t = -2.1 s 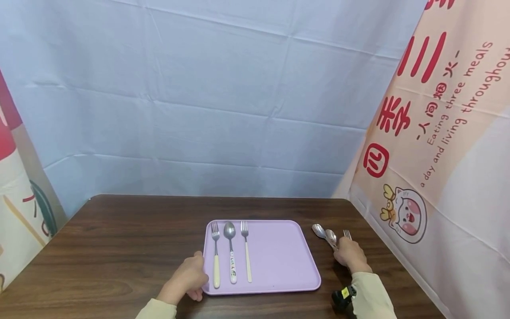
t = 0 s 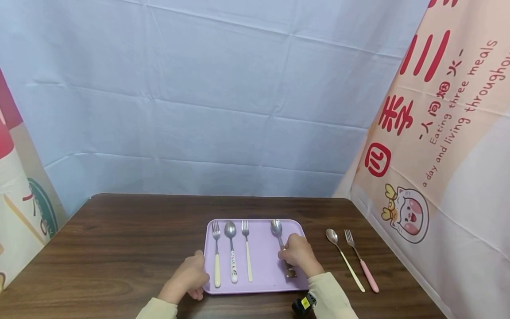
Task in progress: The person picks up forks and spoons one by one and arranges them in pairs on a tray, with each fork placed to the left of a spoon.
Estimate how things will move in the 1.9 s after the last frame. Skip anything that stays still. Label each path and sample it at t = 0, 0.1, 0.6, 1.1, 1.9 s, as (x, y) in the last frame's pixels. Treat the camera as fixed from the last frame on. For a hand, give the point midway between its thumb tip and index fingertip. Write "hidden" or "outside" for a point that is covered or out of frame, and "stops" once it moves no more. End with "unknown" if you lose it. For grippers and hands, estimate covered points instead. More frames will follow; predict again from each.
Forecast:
spoon with brown bear handle: (283, 248) (279, 247) (266, 250) stops
right hand: (291, 254) (288, 254) (274, 256) (271, 257) (275, 254)

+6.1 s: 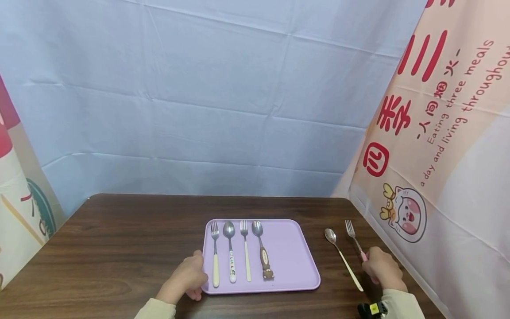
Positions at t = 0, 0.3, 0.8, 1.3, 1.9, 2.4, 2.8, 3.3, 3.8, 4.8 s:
fork with pink handle: (361, 252) (360, 251) (345, 248) (316, 247) (297, 249) (286, 249) stops
right hand: (372, 264) (372, 265) (356, 260) (327, 258) (307, 257) (297, 259) (294, 261) (294, 264) (293, 258) (308, 253)

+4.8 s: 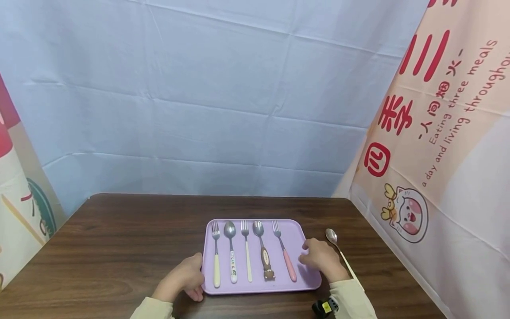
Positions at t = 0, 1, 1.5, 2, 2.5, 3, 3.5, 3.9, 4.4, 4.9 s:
spoon with slim cream handle: (343, 257) (343, 255) (343, 258) (342, 258) (345, 251) (334, 251) (313, 248) (304, 249) (299, 248) (297, 248)
right hand: (309, 254) (343, 258) (348, 261) (347, 261) (350, 255) (340, 255) (320, 254) (311, 254) (305, 253) (305, 254)

